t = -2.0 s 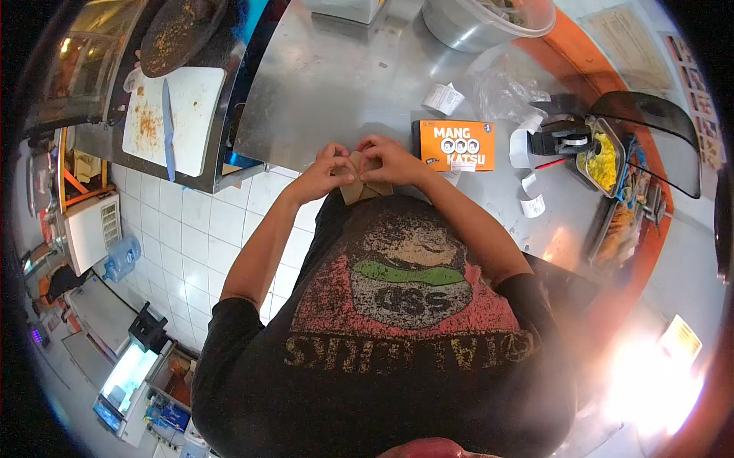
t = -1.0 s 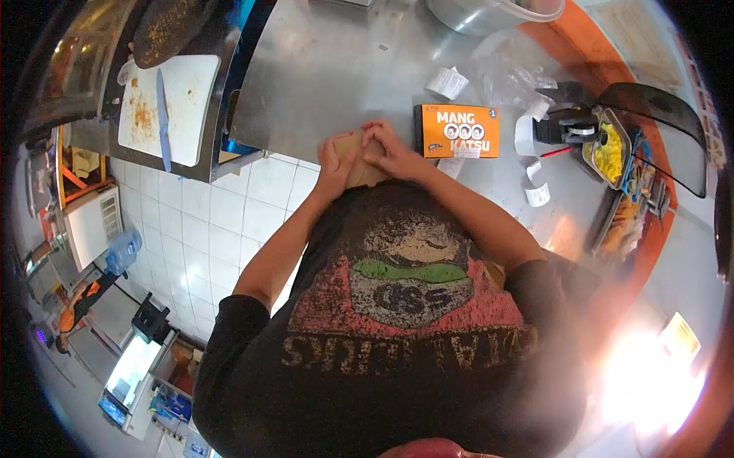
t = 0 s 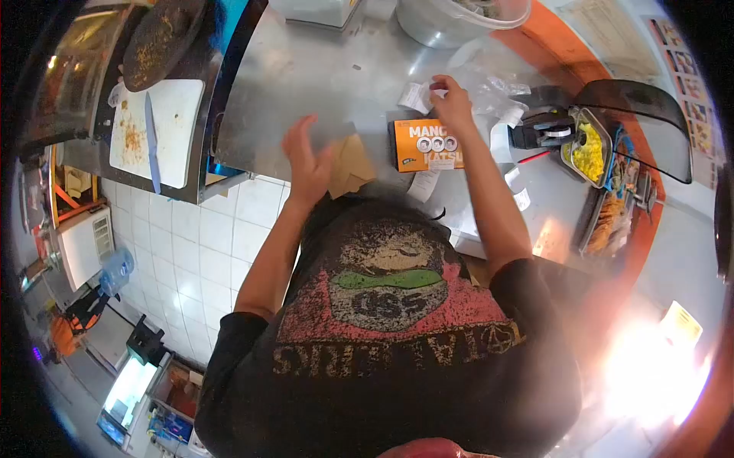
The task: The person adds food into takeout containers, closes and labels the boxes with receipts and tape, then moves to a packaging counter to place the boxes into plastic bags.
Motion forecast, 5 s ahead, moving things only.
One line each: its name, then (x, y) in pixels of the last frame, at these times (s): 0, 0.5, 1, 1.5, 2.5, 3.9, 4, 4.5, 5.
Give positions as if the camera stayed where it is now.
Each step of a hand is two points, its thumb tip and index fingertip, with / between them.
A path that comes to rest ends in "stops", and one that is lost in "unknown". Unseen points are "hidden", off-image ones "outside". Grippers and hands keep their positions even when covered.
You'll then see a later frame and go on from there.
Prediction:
small brown cardboard box: (349, 165) (349, 165) (349, 165) (349, 165) (349, 165) (362, 162) (365, 159) (428, 140) (451, 142)
small white label: hidden hidden hidden (364, 130) (340, 156) (359, 158) (359, 158) (417, 139) (449, 141)
curled white paper slip: (417, 96) (420, 110) (399, 114) (405, 90) (359, 110) stops
long printed receipt: (423, 185) (423, 185) (423, 185) (423, 185) (423, 185) (423, 185) (430, 188) (479, 153) (455, 173)
left hand: (331, 144)/(312, 118) (405, 101)/(410, 89) (401, 103)/(402, 95) (369, 109)/(369, 90) (332, 165)/(322, 166) (357, 184)/(358, 136) (359, 183)/(364, 135) (431, 175)/(443, 110) (424, 142)/(400, 110)
right hand: (433, 95)/(435, 79) (443, 111)/(444, 86) (403, 102)/(413, 90) (427, 97)/(424, 92) (355, 156)/(356, 150) (441, 189)/(444, 194) (432, 182)/(434, 190) (471, 162)/(473, 164) (488, 162)/(485, 160)

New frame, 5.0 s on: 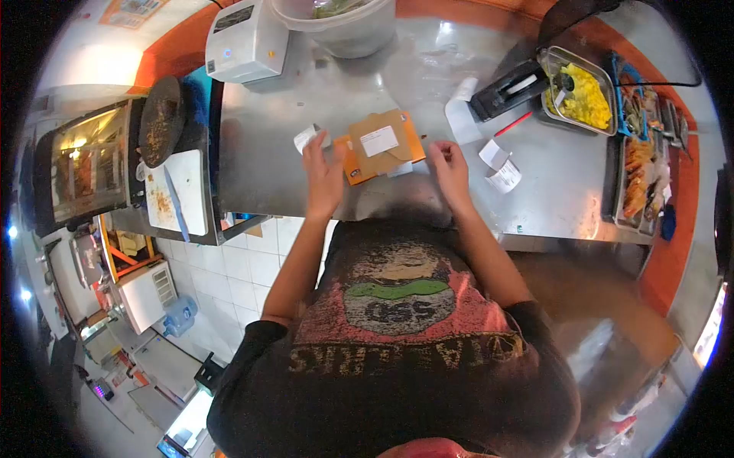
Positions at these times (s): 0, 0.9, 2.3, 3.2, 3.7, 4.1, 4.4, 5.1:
small brown cardboard box: (381, 141) (445, 227) (546, 398) stops
orange Mang Katsu box: (369, 160) (430, 201) (537, 379) stops
small white label: (378, 141) (442, 226) (547, 399) stops
long printed receipt: (400, 169) (424, 258) (531, 390) stops
clear plastic bag: hidden hidden (566, 362) (566, 362) (569, 366) (570, 376) (566, 429) (489, 439)
left hand: (347, 151)/(322, 130) (431, 220)/(432, 188) (565, 389)/(577, 382) (560, 380)/(562, 378) (562, 382)/(563, 379) (588, 395)/(586, 394) (570, 453)/(568, 453) (490, 445)/(490, 441)
right hand: (430, 147)/(435, 146) (453, 249)/(479, 232) (531, 410)/(524, 407) (474, 412)/(474, 411) (465, 412)/(465, 410) (460, 415)/(460, 413) (470, 423)/(470, 420) outside

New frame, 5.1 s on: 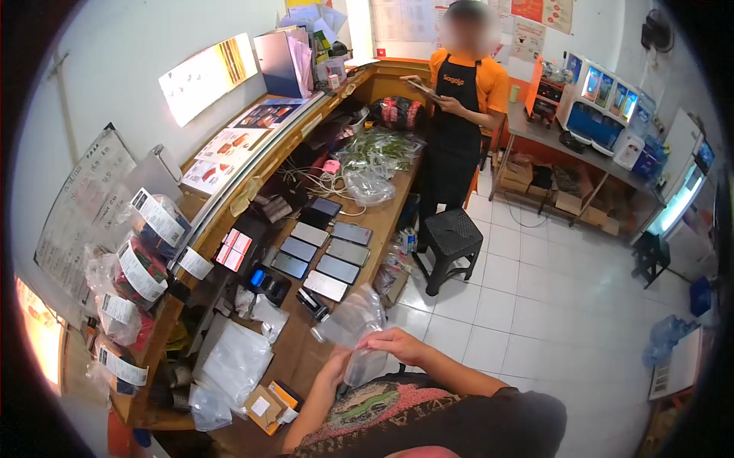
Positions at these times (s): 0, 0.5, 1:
clear plastic bag: (353, 326) (355, 327) (311, 353)
left hand: (349, 348)/(349, 339) (314, 353)/(317, 358) (311, 381)/(313, 379)
right hand: (371, 343)/(359, 345) (386, 306)/(379, 306) (244, 298)/(229, 275)

